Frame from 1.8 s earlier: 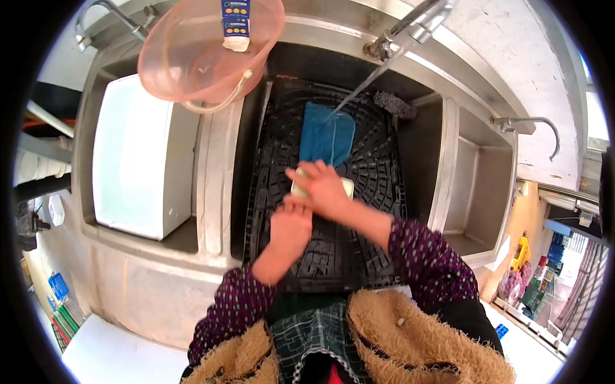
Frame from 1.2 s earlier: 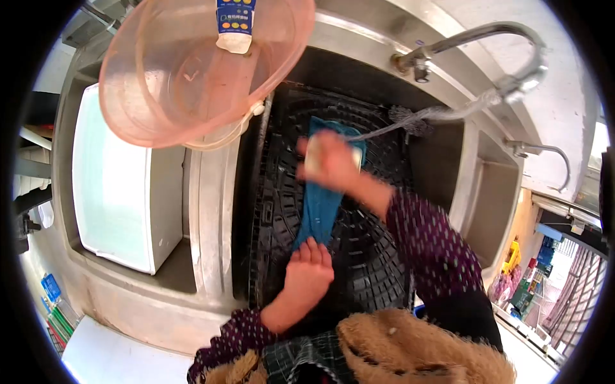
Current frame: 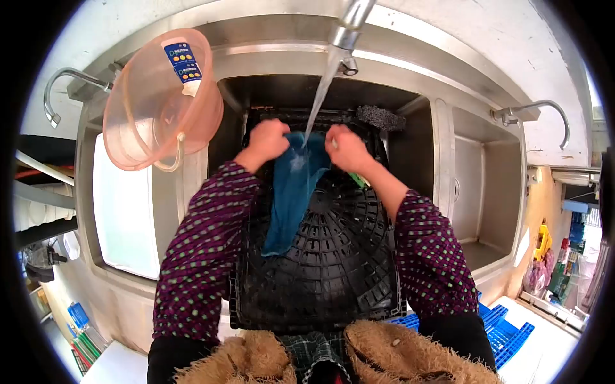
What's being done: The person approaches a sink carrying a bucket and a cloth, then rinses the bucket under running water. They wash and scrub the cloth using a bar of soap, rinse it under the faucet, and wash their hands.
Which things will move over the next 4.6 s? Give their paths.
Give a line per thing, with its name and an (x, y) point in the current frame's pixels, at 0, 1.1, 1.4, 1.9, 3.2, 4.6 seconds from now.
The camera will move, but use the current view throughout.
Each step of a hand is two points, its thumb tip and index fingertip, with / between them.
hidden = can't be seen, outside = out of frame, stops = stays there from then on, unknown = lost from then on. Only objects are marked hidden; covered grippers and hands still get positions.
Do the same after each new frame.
teal cloth: (296, 182) (294, 173) (291, 187) (293, 204) (291, 198) (279, 158)
green and white scrub brush: (357, 178) (307, 209) (295, 153) (296, 164) (276, 147) (460, 224)
left hand: (281, 141)/(285, 134) (298, 253)/(297, 238) (295, 242)/(296, 231) (306, 276)/(305, 266) (311, 276)/(308, 263) (306, 111)/(277, 101)
right hand: (327, 146)/(329, 138) (280, 225)/(275, 197) (266, 164)/(272, 144) (274, 172)/(277, 162) (267, 146)/(273, 132) (324, 102)/(316, 92)

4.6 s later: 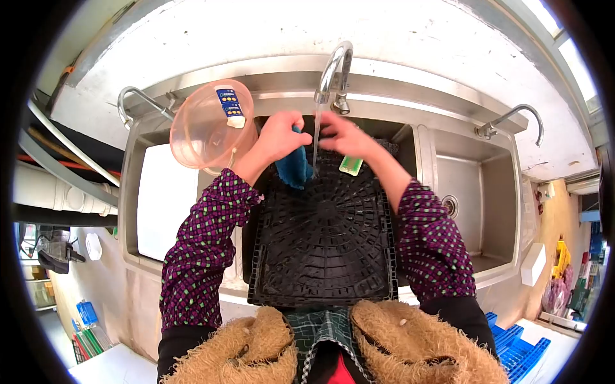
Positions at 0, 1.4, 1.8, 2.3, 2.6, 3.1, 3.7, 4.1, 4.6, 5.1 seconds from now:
teal cloth: (294, 165) (317, 142) (316, 150) (303, 174) (335, 151) (323, 165) (316, 168) (317, 163) (326, 167) (314, 195)
left hand: (309, 138)/(293, 132) (308, 112)/(305, 113) (309, 106)/(318, 110) (311, 163)/(318, 154) (313, 157)/(323, 152) (331, 176)/(327, 166) (284, 156)/(303, 158) (322, 182)/(327, 171) (317, 188)/(310, 161) (313, 209)/(334, 195)
right hand: (321, 132)/(317, 127) (362, 117)/(362, 114) (308, 128)/(320, 112) (308, 194)/(308, 185) (361, 132)/(362, 126) (321, 135)/(316, 134) (313, 119)/(317, 123) (310, 113)/(302, 120) (331, 132)/(329, 136) (318, 126)/(316, 149)

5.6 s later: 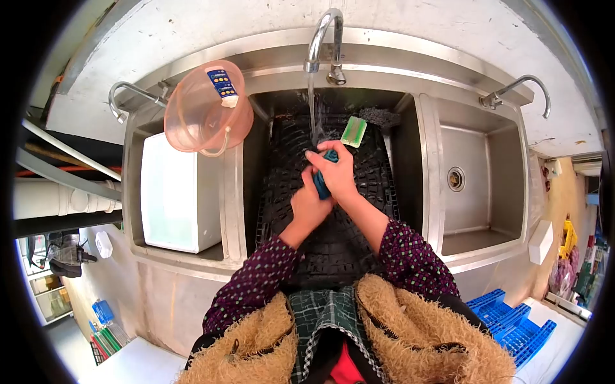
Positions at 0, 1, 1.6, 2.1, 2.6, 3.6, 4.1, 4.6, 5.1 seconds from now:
teal cloth: (322, 180) (305, 202) (269, 183) (313, 207) (312, 225) (370, 234) (379, 111) (387, 109) (389, 109)
translucent pink bucket: (208, 108) (208, 108) (208, 108) (208, 108) (208, 108) (281, 123) (295, 140) stops
left hand: (332, 194)/(308, 169) (278, 183)/(290, 182) (263, 172)/(243, 172) (327, 262)/(336, 249) (339, 266)/(344, 259) (259, 161)/(265, 158) (277, 176)/(284, 171) (276, 173)/(280, 173) (280, 177)/(285, 171)
right hand: (314, 151)/(323, 150) (281, 196)/(277, 188) (281, 136)/(271, 137) (291, 195)/(286, 205) (299, 221)/(301, 228) (353, 191)/(353, 195) (333, 98)/(328, 75) stops

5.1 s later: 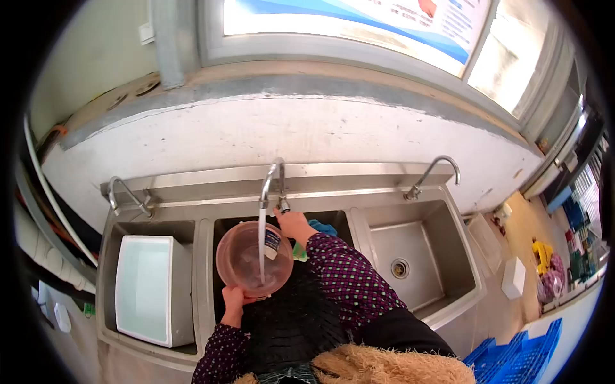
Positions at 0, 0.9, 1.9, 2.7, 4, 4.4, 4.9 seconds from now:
teal cloth: (322, 228) outside outside hidden hidden (325, 348) (326, 348)
left hand: (242, 286)/(246, 283) (243, 279)/(245, 280) (245, 279)/(247, 281) (244, 285)/(247, 286) (243, 282)/(246, 283) (246, 285)/(248, 284) (243, 272)/(246, 275)

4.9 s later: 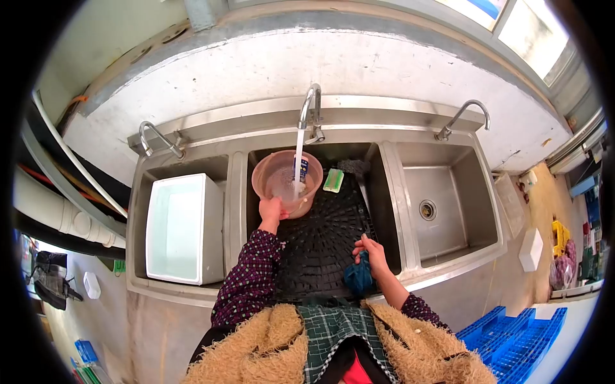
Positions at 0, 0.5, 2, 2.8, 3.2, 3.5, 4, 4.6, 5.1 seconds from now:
teal cloth: (358, 276) (358, 273) (307, 274) (326, 257) (345, 243) (320, 231) (329, 273) (308, 249) (298, 245)
left hand: (278, 197)/(280, 201) (278, 200)/(281, 199) (310, 248)/(312, 257) (322, 228)/(323, 235) (332, 253)/(328, 253) (296, 230)/(298, 220) (300, 259)/(297, 255) (306, 231)/(313, 225) (293, 243)/(324, 259)
right hand: (364, 235)/(356, 245) (362, 234)/(355, 245) (301, 157)/(292, 161) (319, 246)/(320, 225) (372, 208)/(369, 213) (360, 224)/(356, 228) (369, 228)/(365, 226) (312, 251)/(316, 235) (303, 256)/(300, 246)

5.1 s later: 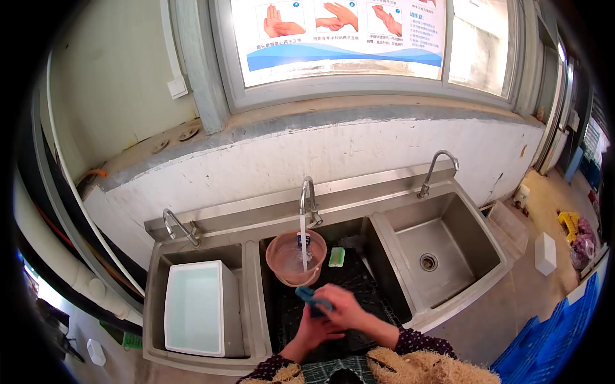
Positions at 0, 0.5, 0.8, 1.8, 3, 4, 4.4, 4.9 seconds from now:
teal cloth: (313, 301) (335, 290) (343, 308) (356, 299) (344, 301) (344, 300) (339, 306) (345, 299)
left hand: (309, 304)/(337, 314) (316, 297)/(329, 292) (331, 301)/(345, 297) (311, 289)/(319, 285) (351, 311)/(350, 307) (346, 316)/(347, 307) (350, 319)/(328, 302) (345, 310)/(345, 317)
right hand: (319, 306)/(315, 297) (354, 265)/(350, 269) (337, 282)/(327, 293) (363, 263)/(354, 265) (346, 271)/(340, 268) (343, 273)/(341, 271) (342, 277)/(337, 283) (353, 266)/(346, 271)

